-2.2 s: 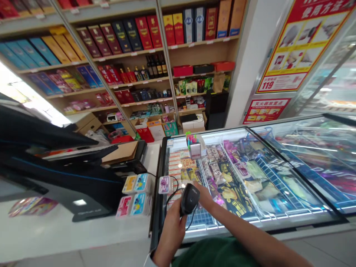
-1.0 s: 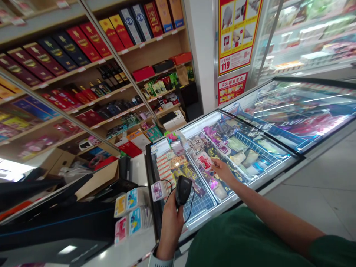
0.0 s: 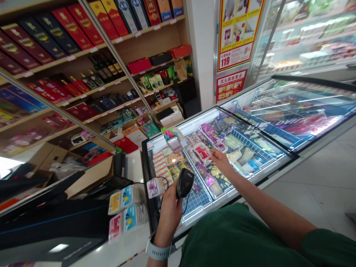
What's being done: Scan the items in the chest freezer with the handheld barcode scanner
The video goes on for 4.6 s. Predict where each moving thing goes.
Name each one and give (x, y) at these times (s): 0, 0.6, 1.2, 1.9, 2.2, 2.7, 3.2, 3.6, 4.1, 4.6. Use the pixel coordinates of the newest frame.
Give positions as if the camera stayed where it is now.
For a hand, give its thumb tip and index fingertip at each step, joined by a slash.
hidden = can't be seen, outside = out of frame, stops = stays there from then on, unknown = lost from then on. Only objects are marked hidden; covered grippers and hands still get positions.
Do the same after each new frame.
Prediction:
small plastic box with red label: (202, 153) (201, 153) (200, 153) (200, 153) (200, 153) (212, 149) (219, 144) stops
right hand: (210, 156)/(208, 152) (208, 155)/(207, 152) (208, 155)/(206, 152) (208, 155)/(207, 151) (208, 155)/(206, 152) (219, 152)/(218, 149) (224, 148)/(223, 145) (221, 151)/(223, 145) (218, 150)/(224, 142) (218, 149)/(224, 142)

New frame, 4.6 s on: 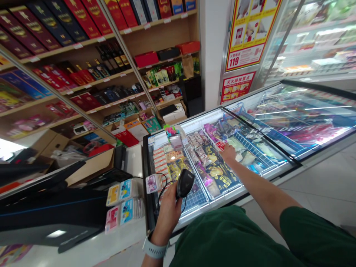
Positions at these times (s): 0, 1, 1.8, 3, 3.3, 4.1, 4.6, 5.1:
black handheld barcode scanner: (185, 184) (183, 185) (180, 188) (173, 190) (174, 189) (179, 186) (172, 177) (175, 176)
small plastic box with purple label: (152, 183) (152, 183) (152, 183) (152, 185) (153, 185) (172, 171) (190, 158) (199, 156)
left hand: (179, 196)/(181, 182) (178, 198)/(179, 183) (174, 203)/(175, 186) (169, 206)/(169, 189) (169, 205)/(169, 186) (174, 201)/(176, 185) (170, 190)/(168, 177) (173, 188)/(172, 176)
right hand: (220, 151)/(226, 144) (212, 153)/(214, 145) unknown

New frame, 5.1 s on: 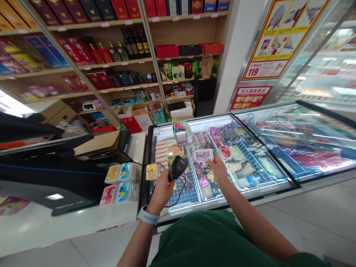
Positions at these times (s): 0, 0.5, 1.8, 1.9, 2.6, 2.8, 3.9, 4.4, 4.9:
black handheld barcode scanner: (177, 168) (179, 164) (186, 169) (186, 169) (186, 170) (185, 170) (184, 173) stops
small plastic box with purple label: (204, 155) (208, 157) (207, 149) (207, 149) (205, 150) (204, 151) (218, 154) stops
left hand: (173, 179)/(174, 168) (173, 174)/(175, 164) (179, 179)/(183, 167) (179, 180)/(183, 167) (179, 179)/(182, 168) (178, 180)/(181, 168) (178, 183)/(181, 172) stops
right hand: (207, 160)/(208, 158) (211, 157)/(211, 156) (213, 153)/(212, 149) (213, 154)/(212, 149) (212, 154)/(210, 149) (211, 154)/(209, 150) (222, 160)/(221, 155) (218, 163)/(217, 162) (216, 166)/(216, 159)

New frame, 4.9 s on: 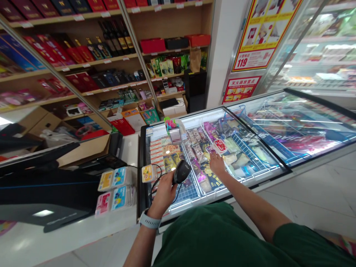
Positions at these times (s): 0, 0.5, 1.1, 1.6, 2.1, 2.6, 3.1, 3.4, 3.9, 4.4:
black handheld barcode scanner: (181, 173) (181, 173) (179, 174) (179, 174) (178, 175) (177, 175) (174, 176) (171, 177) (167, 178) (167, 177)
left hand: (175, 183)/(177, 171) (175, 183)/(177, 171) (174, 185)/(176, 172) (173, 186)/(175, 173) (172, 187)/(174, 173) (171, 187)/(173, 173) (169, 189)/(171, 175) (165, 190)/(166, 174) (161, 191)/(163, 175) (161, 191)/(164, 175)
right hand: (211, 161)/(211, 154) (210, 160)/(211, 153) (208, 161)/(211, 153) (205, 161)/(207, 152) (195, 165)/(195, 156) (182, 169)/(181, 162) unknown

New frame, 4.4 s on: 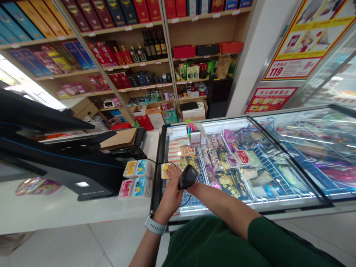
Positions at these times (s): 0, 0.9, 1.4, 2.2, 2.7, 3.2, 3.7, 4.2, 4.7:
black handheld barcode scanner: (188, 177) (191, 178) (193, 178) (194, 179) (195, 178) (196, 178) stops
small plastic box with yellow label: (166, 171) hidden hidden hidden (202, 169) (209, 170) (212, 172) (212, 172) (217, 161)
left hand: (181, 189)/(185, 175) (184, 190)/(187, 176) (187, 190)/(190, 176) (188, 191)/(192, 177) (188, 190)/(192, 177) (189, 190)/(193, 176) stops

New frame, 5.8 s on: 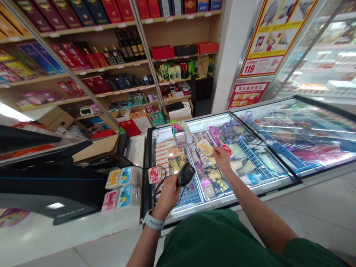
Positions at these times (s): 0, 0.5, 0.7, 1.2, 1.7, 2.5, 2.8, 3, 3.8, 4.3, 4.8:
small plastic box with yellow label: (205, 148) (205, 147) (205, 148) (204, 148) (204, 148) (218, 148) (220, 151) (218, 153) stops
right hand: (213, 151)/(213, 148) (213, 151)/(213, 148) (213, 151)/(213, 148) (213, 151)/(212, 148) (212, 152)/(212, 149) (224, 153)/(223, 150) (225, 155)/(224, 152) (221, 159)/(221, 157) (214, 165)/(214, 161) (210, 161)/(212, 157) (209, 160)/(211, 156)

